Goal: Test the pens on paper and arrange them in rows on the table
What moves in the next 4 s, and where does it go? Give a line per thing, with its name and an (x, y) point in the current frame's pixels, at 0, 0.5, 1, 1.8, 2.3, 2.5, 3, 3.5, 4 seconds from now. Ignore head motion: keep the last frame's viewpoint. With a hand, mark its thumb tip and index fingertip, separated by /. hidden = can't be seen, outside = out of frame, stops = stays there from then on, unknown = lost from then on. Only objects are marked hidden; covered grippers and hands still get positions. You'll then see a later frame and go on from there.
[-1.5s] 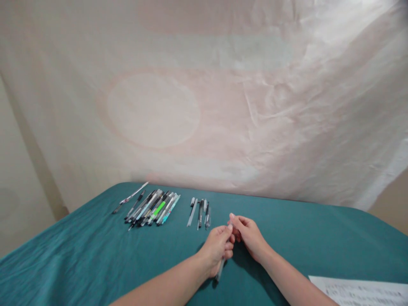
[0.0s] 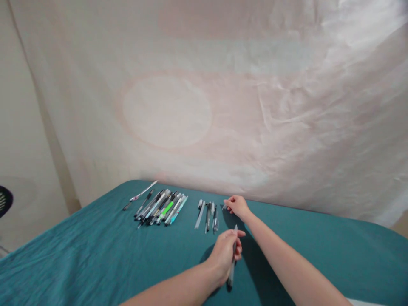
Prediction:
translucent gray pen barrel: (233, 255) (234, 253) (234, 253) (233, 248) (229, 238) (234, 233) (232, 226) stops
left hand: (239, 232)/(243, 235) (238, 228)/(242, 232) (236, 228)/(241, 230) (230, 222)/(235, 228) (224, 218)/(227, 221) (230, 222)/(234, 221) (232, 223)/(231, 221) (232, 222)/(231, 223) (232, 222)/(230, 225)
right hand: (224, 201)/(228, 204) (223, 200)/(225, 204) (225, 199)/(226, 202) (227, 213)/(224, 214) (241, 257)/(244, 270) (243, 250)/(245, 261) (250, 242)/(247, 256) (251, 242)/(248, 253) (251, 241)/(248, 253)

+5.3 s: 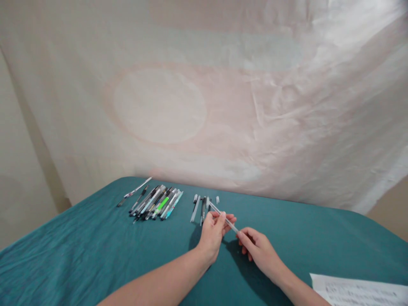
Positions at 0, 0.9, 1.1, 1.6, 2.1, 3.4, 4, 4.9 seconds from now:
translucent gray pen barrel: (224, 218) (224, 218) (219, 213) (197, 192) (225, 219) (209, 204) (212, 208) (212, 207)
black ink refill: hidden hidden (233, 228) (230, 216) (229, 221) (214, 205) (216, 208) (221, 215)
left hand: (224, 214)/(222, 216) (223, 213)/(222, 215) (219, 208)/(217, 209) (199, 190)/(199, 192) (228, 215)/(227, 217) (212, 200)/(211, 201) (217, 205)/(216, 206) (212, 203)/(217, 203)
right hand: (240, 232)/(238, 242) (239, 235)/(237, 238) (239, 235)/(238, 241) (241, 230)/(238, 235) (237, 234)/(236, 244) (217, 201)/(218, 204) (218, 216)/(221, 220) (223, 215)/(222, 218)

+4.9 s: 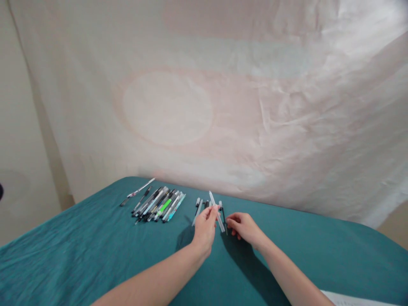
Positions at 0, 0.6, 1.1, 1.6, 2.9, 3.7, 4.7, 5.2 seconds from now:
translucent gray pen barrel: (217, 212) (224, 215) (233, 217) (227, 218) stops
turquoise pen body: (177, 207) (177, 207) (177, 207) hidden (214, 215) (235, 230) (238, 239) (238, 239)
mint green pen grip section: hidden hidden hidden hidden (223, 202) (241, 216) stops
left hand: (217, 207)/(221, 208) (225, 212)/(228, 215) (208, 196)/(209, 198) (186, 197)/(185, 200) (217, 213)/(217, 217) (237, 228)/(239, 233) (239, 229)/(246, 237) (240, 230)/(246, 238)
right hand: (227, 220)/(226, 224) (226, 221)/(225, 224) (233, 220)/(233, 219) (230, 219)/(230, 223) (241, 207)/(235, 211) (246, 207)/(246, 215) stops

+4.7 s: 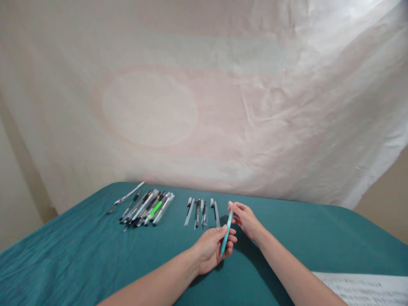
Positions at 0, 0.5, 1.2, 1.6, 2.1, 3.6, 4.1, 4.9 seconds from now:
turquoise pen body: (226, 235) (227, 235) (226, 235) (226, 236) (227, 236) (228, 245) (227, 243) (223, 240)
mint green pen grip section: (231, 215) (231, 214) (230, 214) (231, 215) (231, 214) (221, 210) (219, 207) (219, 207)
white ink refill: hidden hidden hidden hidden hidden (236, 221) (234, 220) (226, 216)
left hand: (227, 225)/(234, 232) (228, 226)/(234, 233) (227, 226)/(233, 233) (228, 227)/(233, 234) (228, 227)/(233, 234) (233, 234)/(236, 242) (232, 233)/(235, 240) (224, 228)/(230, 234)
right hand: (233, 203)/(231, 210) (234, 202)/(232, 209) (233, 204)/(230, 208) (232, 205)/(231, 210) (234, 202)/(231, 208) (220, 200)/(223, 204) (216, 201)/(219, 203) (231, 215)/(228, 221)

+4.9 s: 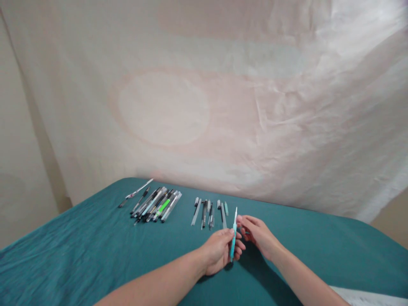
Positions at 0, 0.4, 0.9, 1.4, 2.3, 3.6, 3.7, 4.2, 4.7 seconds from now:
turquoise pen body: (233, 242) (235, 245) (234, 244) (233, 242) (230, 215) stops
white ink refill: (235, 218) (242, 201) (229, 216) stops
frosted gray pen: (171, 207) (171, 207) (171, 207) (171, 207) (171, 207) (179, 205) (197, 208) (252, 255) (240, 252)
frosted pen cap: hidden hidden hidden hidden hidden (189, 193) (206, 193) (255, 226) (251, 228)
left hand: (234, 230)/(239, 237) (238, 231)/(242, 240) (237, 231)/(241, 240) (235, 226)/(239, 235) (240, 233)/(247, 249) (187, 201)/(186, 201) (201, 204)/(201, 204) (262, 243)/(258, 246) (252, 230)/(253, 241)
right hand: (241, 218)/(237, 224) (242, 200)/(241, 203) (229, 211)/(232, 216) (236, 223)/(238, 232) (230, 208)/(231, 211) (237, 239)/(235, 241) (239, 236)/(237, 239) (257, 223)/(251, 229) (254, 225)/(252, 238)

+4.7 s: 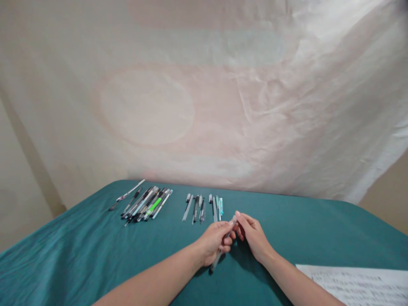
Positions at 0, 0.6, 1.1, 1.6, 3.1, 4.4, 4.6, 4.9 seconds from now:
frosted gray pen: (224, 243) (220, 244) (217, 245) (219, 244) (218, 246) (218, 229) (216, 222) (217, 214)
frosted pen cap: (235, 219) (232, 221) (230, 222) (233, 216) (225, 199) (220, 200) stops
left hand: (234, 221)/(237, 231) (233, 221)/(233, 231) (233, 221)/(231, 233) (228, 217)/(234, 231) (227, 224)/(230, 227) (214, 208)/(217, 211) (212, 206)/(214, 209) (221, 215)/(223, 212)
right hand: (238, 216)/(237, 228) (235, 217)/(235, 229) (234, 218)/(236, 231) (238, 214)/(237, 225) (227, 195)/(226, 197) (230, 227)/(226, 244) (231, 232)/(229, 249) (238, 222)/(236, 238)

